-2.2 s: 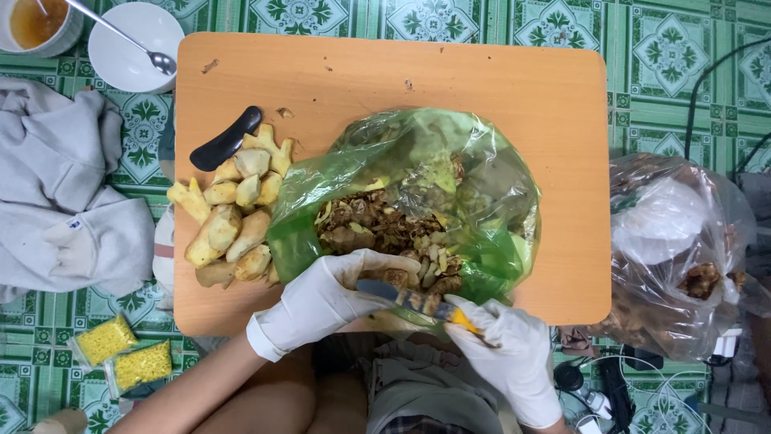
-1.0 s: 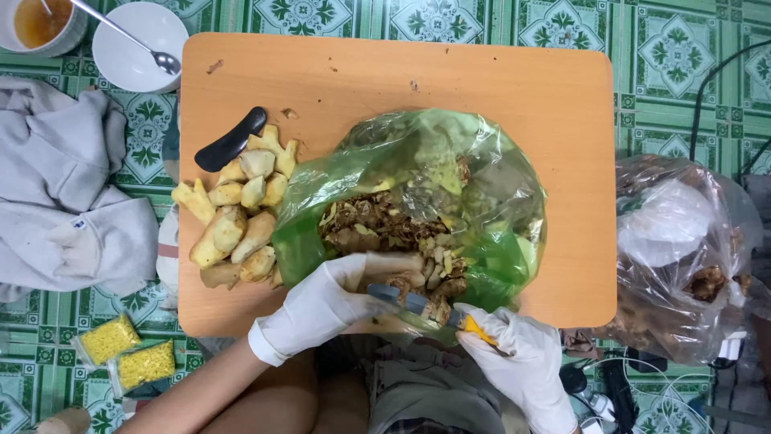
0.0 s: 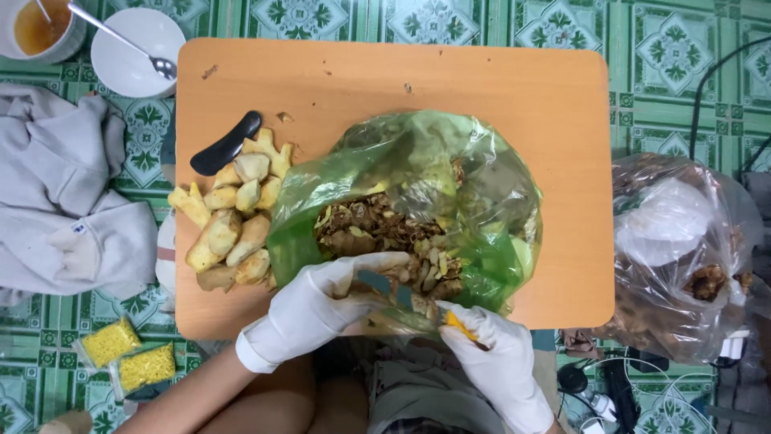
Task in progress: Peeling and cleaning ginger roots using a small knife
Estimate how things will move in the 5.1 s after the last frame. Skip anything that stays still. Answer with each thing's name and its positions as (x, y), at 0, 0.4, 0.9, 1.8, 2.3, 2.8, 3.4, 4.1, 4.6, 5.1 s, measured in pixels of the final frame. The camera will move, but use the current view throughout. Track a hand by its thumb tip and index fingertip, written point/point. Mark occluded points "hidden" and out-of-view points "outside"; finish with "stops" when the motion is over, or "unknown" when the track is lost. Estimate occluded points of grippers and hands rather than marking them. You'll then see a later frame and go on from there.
small knife with yellow handle: (431, 309) (429, 305) (448, 283) (421, 300) (411, 297) (414, 275) (448, 287) (436, 300) (429, 300) (438, 303)
small ginger piece: (388, 276) (384, 279) (384, 278) (393, 270) (393, 274) (401, 289) (375, 270) (375, 262) (373, 262) (379, 269)
left hand: (376, 309)/(403, 265) (377, 305)/(399, 258) (387, 305)/(401, 259) (383, 301)/(402, 251) (385, 301)/(401, 266) (395, 310)/(390, 293) (381, 293)/(390, 254) (377, 290)/(392, 244) (370, 286)/(391, 245) (382, 295)/(395, 261)
right hand: (445, 331)/(444, 308) (444, 327)/(444, 305) (454, 304)/(455, 282) (440, 312)/(440, 295) (433, 308)/(434, 290) (434, 293)/(434, 278) (463, 309)/(463, 288) (452, 321)/(455, 296) (449, 316)/(455, 297) (457, 326)/(459, 302)

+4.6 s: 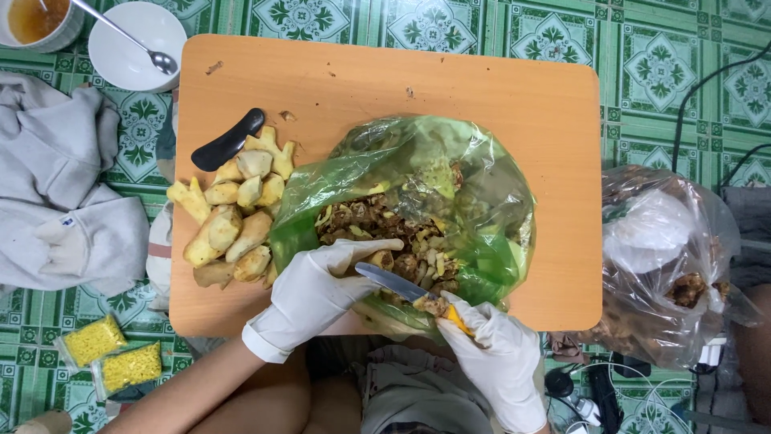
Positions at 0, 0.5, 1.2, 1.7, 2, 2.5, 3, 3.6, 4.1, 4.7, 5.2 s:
small knife with yellow handle: (430, 301) (438, 305) (421, 301) (422, 304) (427, 313) (424, 310) (431, 308) (418, 298) (416, 282) (446, 300) (441, 313)
small ginger piece: (378, 262) (384, 269) (390, 286) (395, 288) (399, 288) (397, 286) (392, 283) (387, 290) (382, 281) (381, 273) (385, 276)
left hand: (375, 285)/(396, 246) (386, 294)/(399, 261) (388, 306)/(400, 285) (391, 316)/(414, 272) (397, 305)/(416, 280) (386, 306)/(407, 275) (383, 311)/(404, 276) (381, 311)/(408, 276) (385, 297)/(401, 269) (383, 295)/(401, 256) (382, 296)/(400, 266)
right hand: (449, 317)/(456, 299) (456, 327)/(459, 304) (436, 317)/(439, 299) (441, 324)/(440, 301) (449, 330)/(449, 302) (442, 324)/(440, 299) (445, 324)/(440, 300) (434, 316)/(433, 293) (431, 301)/(433, 280) (461, 322)/(461, 300) (459, 329)/(458, 309)

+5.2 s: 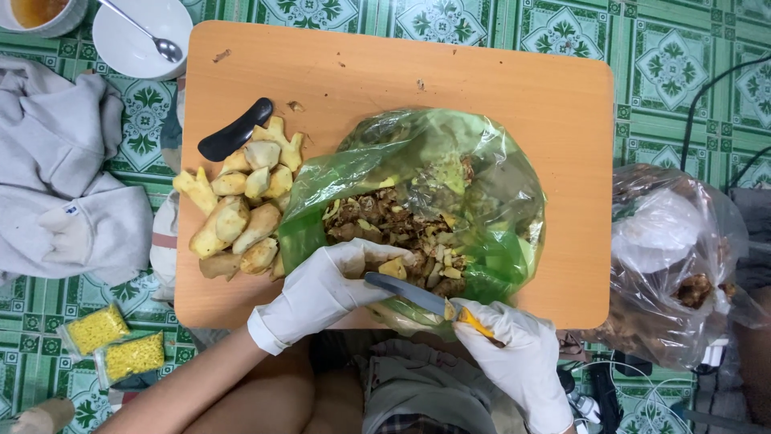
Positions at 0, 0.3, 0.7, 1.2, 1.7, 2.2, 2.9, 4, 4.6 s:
small knife with yellow handle: (443, 309) (435, 301) (469, 292) (471, 290) (443, 315) (455, 305) (455, 299) (451, 289) (463, 291)
small ginger piece: (388, 270) (397, 296) (386, 275) (379, 266) (378, 268) (264, 230) (208, 126) hidden (230, 133)
curved black plastic scraper: (236, 131) (236, 131) (236, 131) (236, 131) (236, 131) (236, 131) (230, 109) stops
left hand: (385, 291)/(403, 260) (402, 322)/(418, 284) (395, 299)/(399, 264) (379, 281)/(392, 249) (372, 290)/(394, 245) (292, 239)/(282, 185) (215, 137)/(202, 129) (294, 206)/(252, 47) (418, 347)/(437, 241)
right hand: (461, 325)/(461, 304) (455, 319)/(453, 298) (481, 316)/(483, 294) (486, 317)/(490, 295) (460, 330)/(457, 313) (467, 331)/(466, 309) (470, 327)/(472, 306) (464, 322)/(476, 304) (489, 316)/(493, 296)

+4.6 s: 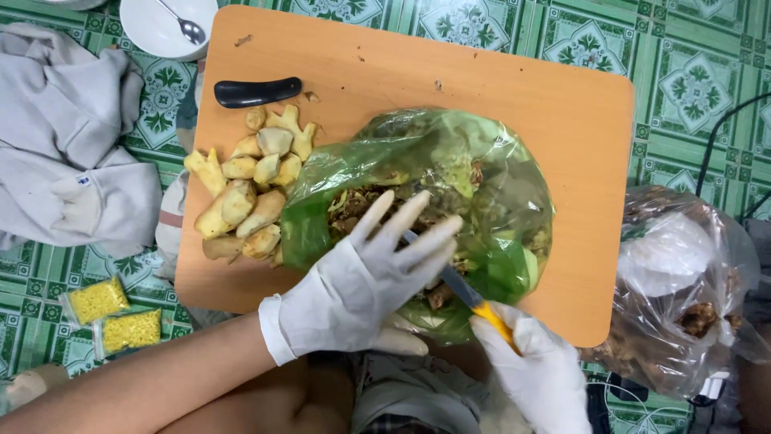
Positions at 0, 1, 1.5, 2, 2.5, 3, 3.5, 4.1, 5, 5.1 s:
small knife with yellow handle: (471, 298) (446, 237) (399, 274) (349, 312) (469, 181) (510, 292) (483, 317) (483, 309) (482, 314) (493, 311)
large brown ginger piece: (359, 231) (359, 231) (359, 231) (353, 245) (356, 248) (362, 257) (392, 262) (396, 260) (396, 266) (396, 267)
left hand: (423, 349)/(452, 243) (413, 183)/(419, 124) (343, 190)/(352, 170) (370, 239)/(380, 223) (351, 230)/(343, 226) (356, 254)/(365, 236) (388, 283)/(410, 238) (385, 285)/(405, 237) (388, 290)/(409, 244) (383, 291)/(408, 244)
right hand: (496, 325)/(501, 305) (378, 302)/(403, 303) unknown

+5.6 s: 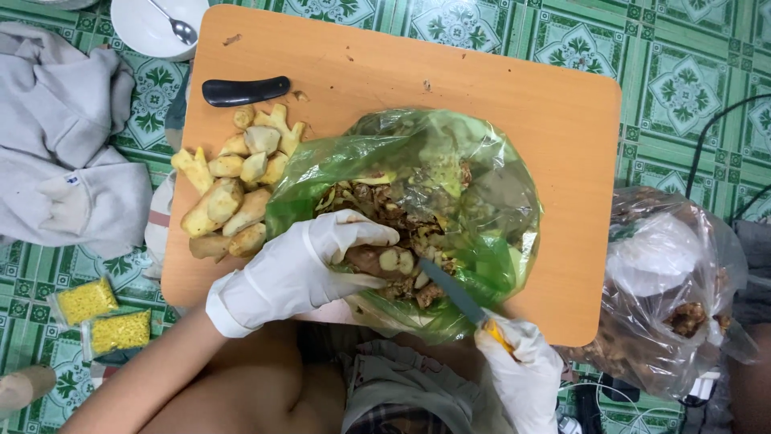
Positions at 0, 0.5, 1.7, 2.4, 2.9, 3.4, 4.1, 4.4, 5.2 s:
small knife with yellow handle: (476, 313) (459, 320) (441, 308) (437, 310) (439, 304) (435, 302) (442, 311) (447, 319) (438, 315)
large brown ginger piece: (379, 260) (367, 235) (387, 238) (389, 244) (388, 240) (387, 241) (384, 247) (388, 250) (386, 257)
left hand: (368, 283)/(393, 240) (367, 268)/(387, 207) (373, 217)/(414, 218) (398, 319)/(420, 216) (403, 308)/(417, 215) (406, 301)/(413, 221) (404, 303)/(421, 228) (403, 315)/(424, 231) (406, 317)/(423, 237)
right hand: (477, 339)/(482, 320) (463, 344)/(467, 323) (450, 329)/(450, 313) (449, 328)/(453, 304) (444, 321)/(451, 300) (438, 322)/(448, 305) (448, 336)/(444, 323) (454, 342)/(454, 325) (441, 335)/(444, 321)

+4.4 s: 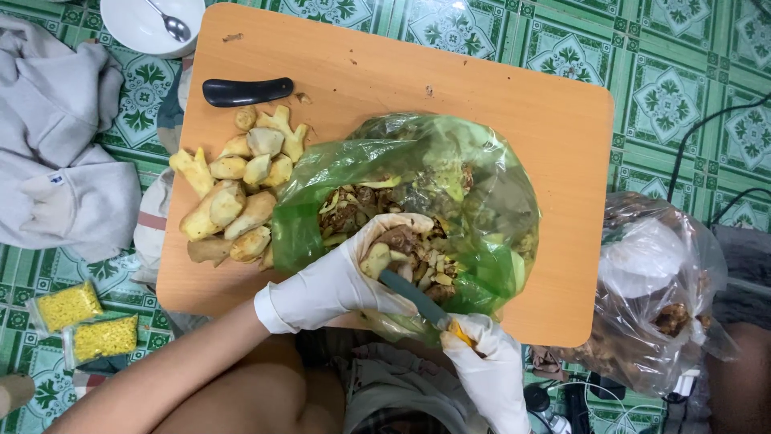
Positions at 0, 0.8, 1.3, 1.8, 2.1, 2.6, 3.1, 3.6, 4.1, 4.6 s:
small knife with yellow handle: (441, 318) (432, 314) (439, 316) (438, 315) (440, 311) (439, 305) (442, 303) (444, 303) (461, 307) (478, 311)
large brown ginger piece: (389, 250) (388, 256) (396, 260) (399, 266) (396, 261) (395, 260) (392, 264) (393, 261) (392, 261) (383, 254)
left hand: (404, 314)/(425, 231) (407, 315)/(424, 236) (408, 318)/(427, 248) (411, 314)/(431, 260) (413, 308)/(428, 254) (413, 296)/(425, 245) (415, 298)/(421, 262) (417, 292)/(413, 261) (409, 312)/(414, 253) (376, 220)/(411, 233)
right hand: (447, 341)/(447, 324) (435, 334)/(439, 320) (447, 337)/(446, 321) (450, 337)/(450, 320) (446, 330)/(451, 309) (437, 323)/(450, 306) (450, 321)/(458, 306) (444, 323)/(454, 308) (467, 331)/(468, 315) (480, 335)/(482, 317)

